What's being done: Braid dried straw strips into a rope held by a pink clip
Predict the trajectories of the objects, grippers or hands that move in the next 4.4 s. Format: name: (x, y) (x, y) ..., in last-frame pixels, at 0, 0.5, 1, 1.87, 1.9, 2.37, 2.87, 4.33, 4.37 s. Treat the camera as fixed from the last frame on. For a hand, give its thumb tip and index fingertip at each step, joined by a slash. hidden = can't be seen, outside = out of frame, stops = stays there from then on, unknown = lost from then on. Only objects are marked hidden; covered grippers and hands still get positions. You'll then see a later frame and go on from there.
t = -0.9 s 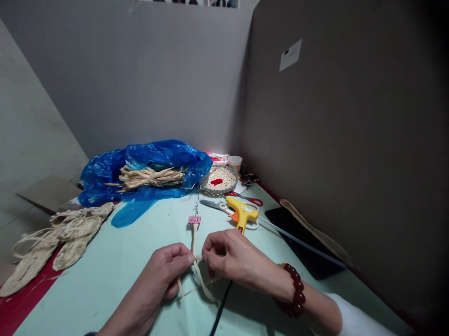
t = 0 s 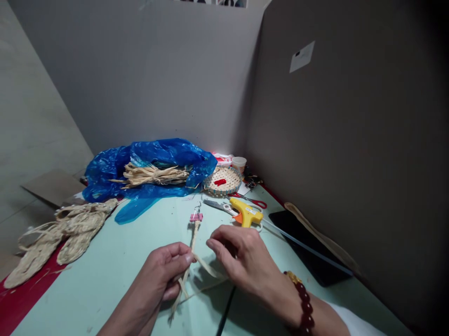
straw braid with pink clip: (193, 248) (192, 249) (197, 249) (199, 247) (199, 247) (203, 253) (195, 243) (203, 247) (203, 247)
left hand: (201, 251)/(195, 266) (200, 250)/(193, 263) (206, 252)/(200, 267) (207, 254)/(205, 263) (207, 254)/(205, 263) (209, 254)/(204, 266) (199, 244)/(198, 256) (209, 251)/(208, 255) (208, 251)/(208, 254)
right hand: (209, 246)/(211, 260) (210, 300)/(208, 297) (207, 242)/(208, 263) (211, 247)/(212, 255) (211, 247)/(212, 256) (209, 241)/(212, 246) (213, 274)/(209, 281) (205, 259)/(215, 265) (205, 259)/(215, 265)

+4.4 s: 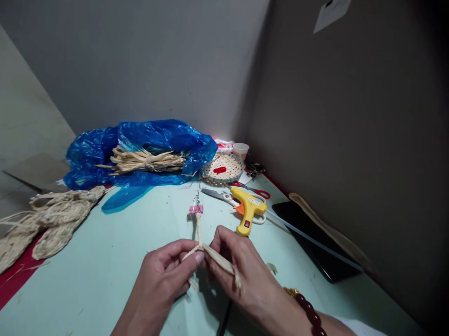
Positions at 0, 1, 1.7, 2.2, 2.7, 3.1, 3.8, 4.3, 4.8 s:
right hand: (203, 257)/(214, 262) (210, 262)/(192, 263) (211, 259)/(199, 267) (199, 255)/(198, 260) (203, 254)/(201, 266) (198, 262)/(190, 271) (207, 258)/(195, 272) (216, 281)/(205, 280) (210, 280)/(205, 294)

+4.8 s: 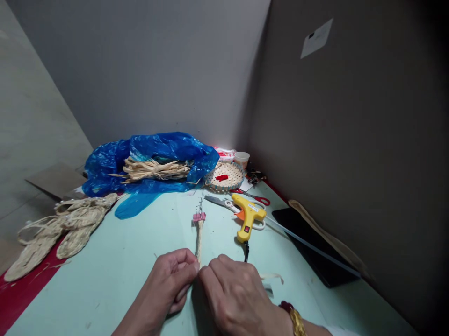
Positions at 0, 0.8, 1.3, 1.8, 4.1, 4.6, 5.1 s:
left hand: (204, 259)/(196, 277) (207, 259)/(206, 274) (200, 278)/(204, 295) (198, 271)/(203, 285) unknown
right hand: (212, 279)/(207, 292) (198, 264)/(203, 280) (203, 263)/(203, 281) (202, 260)/(201, 276) (278, 201)/(271, 208) (303, 212)/(297, 212) unknown

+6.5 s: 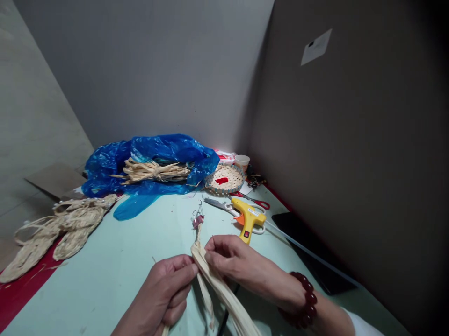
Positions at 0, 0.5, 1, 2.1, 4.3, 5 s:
straw braid with pink clip: (199, 269) (194, 257) (195, 253) (195, 261) (195, 259) (198, 255)
wide dried straw strip: (221, 287) (234, 285) (234, 305) (213, 285) (302, 236) (302, 236)
narrow dried straw strip: hidden hidden hidden hidden outside (233, 287)
left hand: (202, 260)/(191, 277) (203, 260)/(198, 274) (202, 263)/(196, 258) (206, 265)/(204, 276) (201, 259)/(199, 275) (203, 260)/(198, 262)
right hand: (206, 260)/(207, 265) (221, 252)/(209, 255) (201, 279)/(207, 282) (211, 265)/(204, 236) (223, 330)/outside (211, 256)/(214, 267)

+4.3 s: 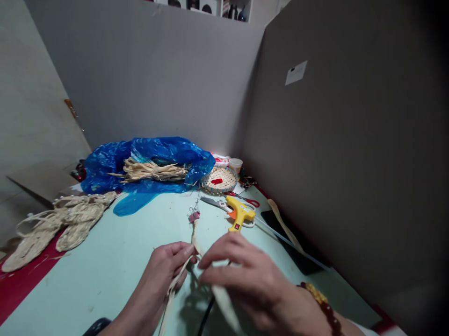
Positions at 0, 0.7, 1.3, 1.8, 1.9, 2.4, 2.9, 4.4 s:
narrow dried straw strip: (223, 301) (226, 265) (209, 237) (212, 254) (212, 253) (213, 244) (214, 246) (205, 252)
left hand: (199, 244)/(197, 258) (201, 246)/(195, 251) (201, 247)/(196, 251) (201, 248)/(200, 245) stops
right hand: (220, 283)/(202, 289) (208, 241)/(211, 251) (212, 237)/(210, 250) (203, 251)/(201, 257) (202, 252)/(201, 258) (208, 245)/(216, 262) (208, 249)/(218, 264) (208, 255)/(220, 273)

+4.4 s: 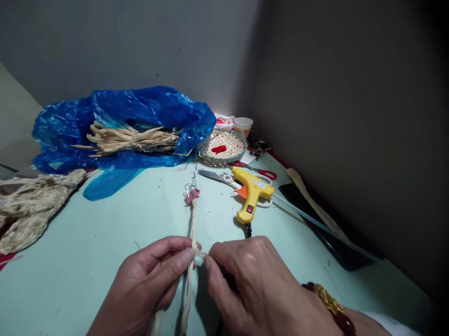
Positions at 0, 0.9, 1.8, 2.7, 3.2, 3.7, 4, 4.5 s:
straw braid with pink clip: (193, 239) (187, 242) (186, 246) (189, 244) (189, 245) (195, 241) (194, 241) (191, 244)
narrow dried straw strip: (203, 255) (204, 262) (200, 265) (206, 264) (202, 260) (208, 267) (204, 265) hidden
left hand: (203, 250)/(195, 245) (200, 246)/(192, 255) (195, 245)/(191, 260) (196, 249)/(193, 261) (200, 247)/(193, 259) (202, 250)/(200, 262) (203, 253)/(198, 260) (200, 253)/(195, 256)
right hand: (208, 261)/(228, 288) (192, 271)/(205, 281) (201, 271)/(202, 266) (211, 249)/(212, 265) (216, 264)/(216, 283) (200, 286)/(203, 319) (194, 287)/(203, 316) (189, 260)/(189, 275)

